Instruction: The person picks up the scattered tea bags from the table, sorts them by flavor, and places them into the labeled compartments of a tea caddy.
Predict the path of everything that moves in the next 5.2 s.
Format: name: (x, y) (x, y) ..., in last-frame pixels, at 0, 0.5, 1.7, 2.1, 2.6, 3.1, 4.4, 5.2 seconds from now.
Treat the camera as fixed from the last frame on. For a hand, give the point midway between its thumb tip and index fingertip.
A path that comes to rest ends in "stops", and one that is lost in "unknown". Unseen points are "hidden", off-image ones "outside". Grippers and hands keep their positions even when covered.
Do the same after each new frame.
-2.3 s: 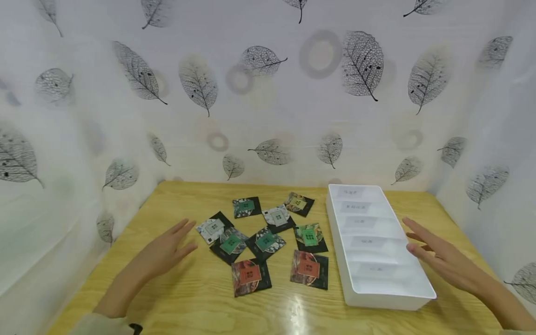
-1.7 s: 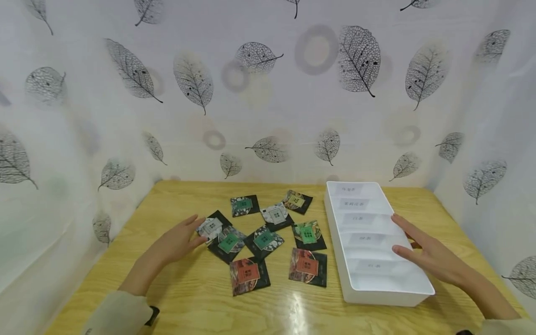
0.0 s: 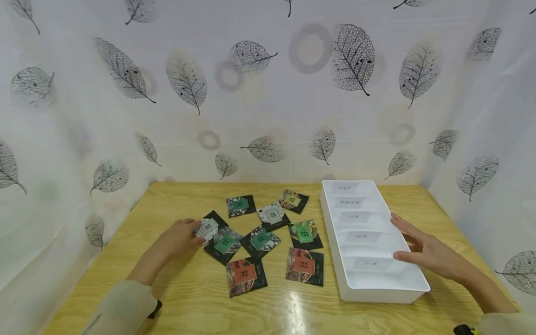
white and black tea bag: (210, 227) (213, 223) (214, 218) (215, 215) (213, 214) (207, 204) (248, 189) (320, 204)
left hand: (201, 231) (204, 227) (205, 223) (206, 222) (200, 217) (193, 208) (232, 189) (306, 207)

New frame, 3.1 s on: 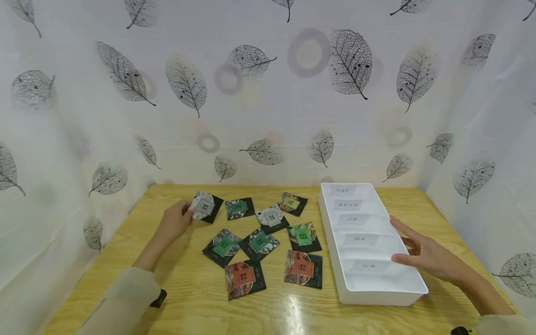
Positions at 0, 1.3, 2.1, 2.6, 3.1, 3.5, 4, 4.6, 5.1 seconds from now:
white and black tea bag: (206, 207) (248, 191) (319, 206) (351, 216) (355, 229) (355, 233) stops
left hand: (192, 210) (232, 191) (305, 209) (339, 218) (344, 230) (343, 235) (341, 236) (331, 226) (286, 209)

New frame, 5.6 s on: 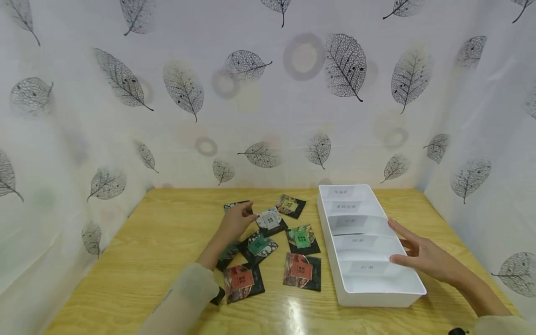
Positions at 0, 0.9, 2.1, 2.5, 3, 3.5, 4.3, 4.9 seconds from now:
white and black tea bag: (271, 221) (272, 222) (275, 220) (276, 220) (275, 217) (272, 215) (309, 211) (345, 209)
left hand: (255, 210) (262, 218) (263, 216) (264, 212) (262, 208) (260, 205) (297, 200) (334, 200)

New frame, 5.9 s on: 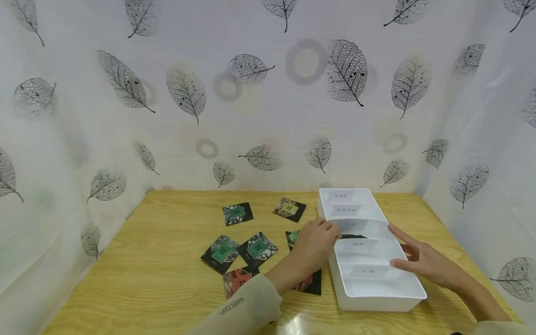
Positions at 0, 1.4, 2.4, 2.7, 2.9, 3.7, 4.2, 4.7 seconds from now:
left hand: (339, 238) (311, 223) (278, 208) (282, 212) (282, 212) (282, 211) (282, 212) (288, 215)

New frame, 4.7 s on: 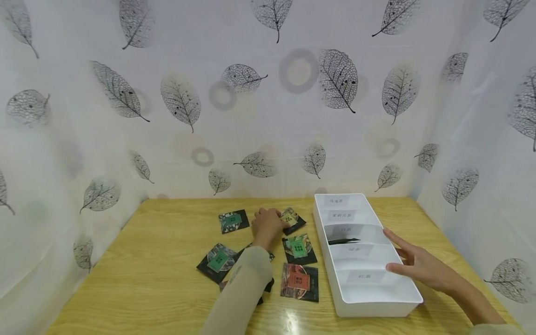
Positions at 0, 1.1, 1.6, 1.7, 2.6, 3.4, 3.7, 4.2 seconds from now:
yellow and black tea bag: (292, 221) (293, 217) (282, 219) (282, 219) (306, 208) (337, 205) stops
left hand: (284, 220) (282, 213) (274, 208) (274, 207) (294, 198) (326, 204) (324, 211) (323, 209)

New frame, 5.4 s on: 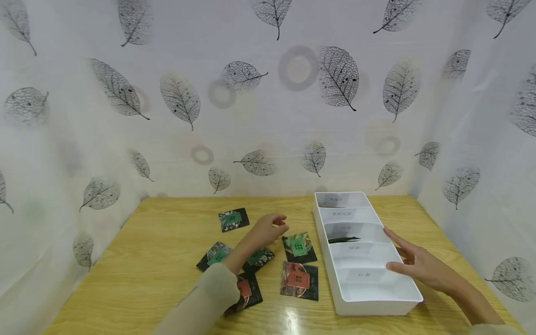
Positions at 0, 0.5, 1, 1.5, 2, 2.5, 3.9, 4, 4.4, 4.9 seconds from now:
light green and black tea bag: (299, 248) (299, 248) (299, 248) (300, 246) (300, 245) (301, 239) (319, 197) (324, 193) (333, 191) (336, 203)
left hand: (288, 223) (279, 232) (285, 237) (291, 246) (292, 243) (289, 234) (306, 192) (312, 188) (322, 190) (326, 203)

